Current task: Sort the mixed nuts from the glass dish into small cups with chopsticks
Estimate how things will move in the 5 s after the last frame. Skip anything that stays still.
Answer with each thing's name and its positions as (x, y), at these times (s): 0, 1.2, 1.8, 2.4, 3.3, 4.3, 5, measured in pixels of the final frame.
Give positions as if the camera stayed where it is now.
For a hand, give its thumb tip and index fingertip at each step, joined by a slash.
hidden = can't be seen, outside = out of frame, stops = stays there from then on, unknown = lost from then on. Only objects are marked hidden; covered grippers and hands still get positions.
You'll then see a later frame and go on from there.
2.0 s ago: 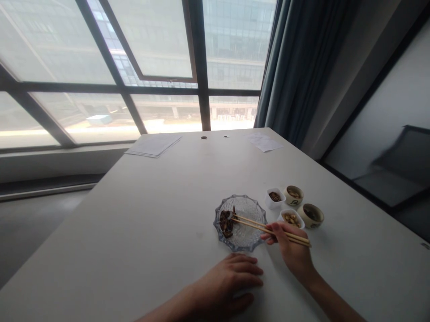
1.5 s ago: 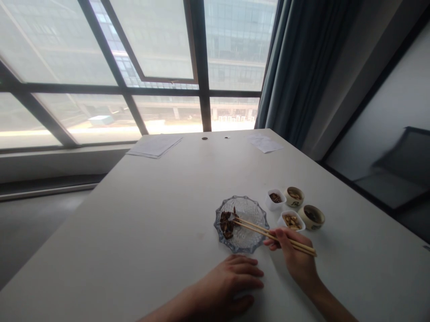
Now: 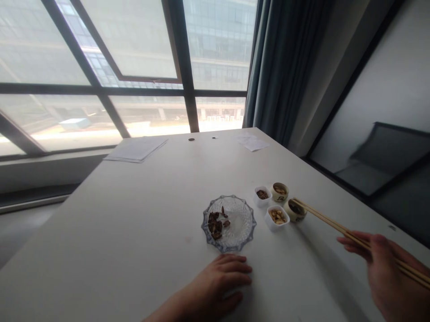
pair of wooden chopsticks: hidden (265, 228) (266, 232) (267, 233) (366, 248) (253, 224) (301, 230)

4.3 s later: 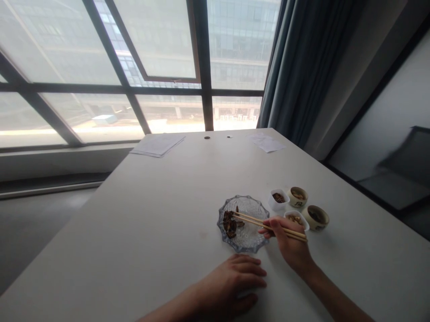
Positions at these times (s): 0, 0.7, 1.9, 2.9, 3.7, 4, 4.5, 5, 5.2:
pair of wooden chopsticks: (270, 226) (324, 238) (273, 219) (295, 227) (319, 217) (285, 226) (307, 221) (323, 222) (289, 227)
right hand: (270, 219)/(264, 225) (331, 228)/(316, 231) (272, 213)/(267, 218) (295, 219)/(287, 224) (319, 206)/(309, 211) (286, 219)/(279, 225) (310, 211)/(298, 216) (322, 209)/(310, 214) (290, 219)/(282, 224)

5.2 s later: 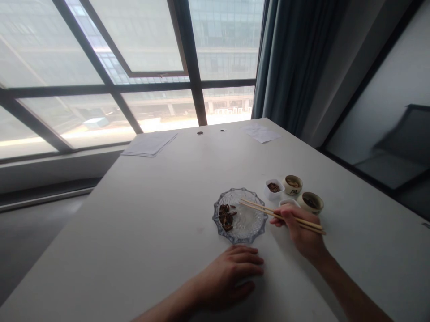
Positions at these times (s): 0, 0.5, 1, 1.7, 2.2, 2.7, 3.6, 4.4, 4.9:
pair of wooden chopsticks: (283, 216) (271, 217) (268, 219) (315, 204) (279, 222) (289, 214) (276, 226) (333, 205) (291, 220)
right hand: (283, 208)/(276, 213) (273, 209)/(266, 215) (267, 213)/(262, 220) (315, 194)/(305, 199) (278, 214)/(273, 222) (294, 205)/(284, 209) (276, 218)/(271, 226) (333, 193)/(322, 200) (296, 210)/(287, 216)

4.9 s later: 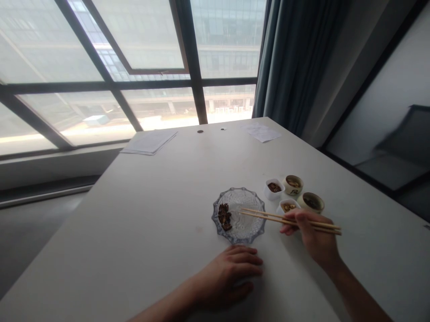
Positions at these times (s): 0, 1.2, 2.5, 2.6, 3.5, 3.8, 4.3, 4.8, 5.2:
pair of wooden chopsticks: (291, 221) (270, 228) (271, 232) (271, 232) (312, 215) (271, 234) (277, 227) (328, 207) (281, 228)
right hand: (297, 211)/(287, 217) (276, 214)/(267, 226) (277, 220)/(265, 231) (278, 219)/(265, 232) (320, 203)/(303, 210) (277, 224)/(266, 235) (296, 210)/(278, 225) (347, 194)/(321, 202) (286, 217)/(275, 225)

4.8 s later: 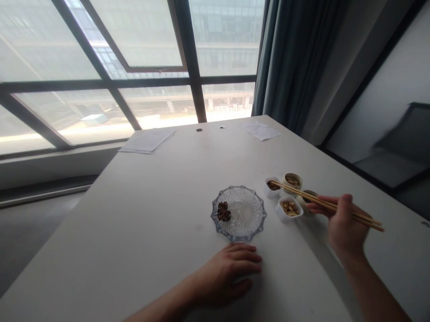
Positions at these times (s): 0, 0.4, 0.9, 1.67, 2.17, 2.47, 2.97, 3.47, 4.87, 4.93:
pair of wooden chopsticks: (327, 205) (279, 225) (271, 227) (273, 226) (275, 224) (275, 223) (277, 222) (380, 221) (288, 224) (308, 225)
right hand: (346, 192)/(320, 200) (285, 215)/(274, 223) (275, 216)/(268, 224) (276, 215)/(270, 225) (283, 213)/(273, 220) (282, 213)/(272, 220) (287, 206)/(276, 217) (410, 221)/(392, 224) (295, 213)/(285, 221) (320, 213)/(305, 220)

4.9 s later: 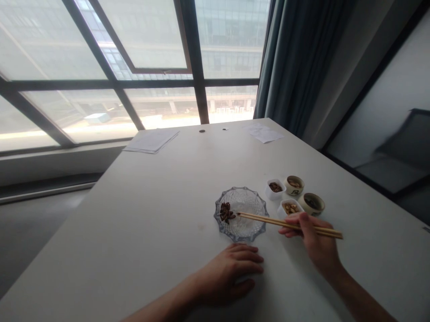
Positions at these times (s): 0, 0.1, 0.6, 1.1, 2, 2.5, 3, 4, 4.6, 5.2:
pair of wooden chopsticks: (291, 224) (310, 226) (383, 225) (378, 233) (279, 232) (393, 236) (285, 236) (277, 228) (395, 227) (268, 228)
right hand: (299, 214)/(288, 222) (322, 215)/(308, 221) (404, 222)/(387, 228) (379, 227)/(361, 226) (286, 222)/(277, 230) (401, 221)/(383, 228) (290, 231)/(280, 235) (287, 217)/(276, 223) (406, 218)/(386, 220) (265, 224)/(261, 236)

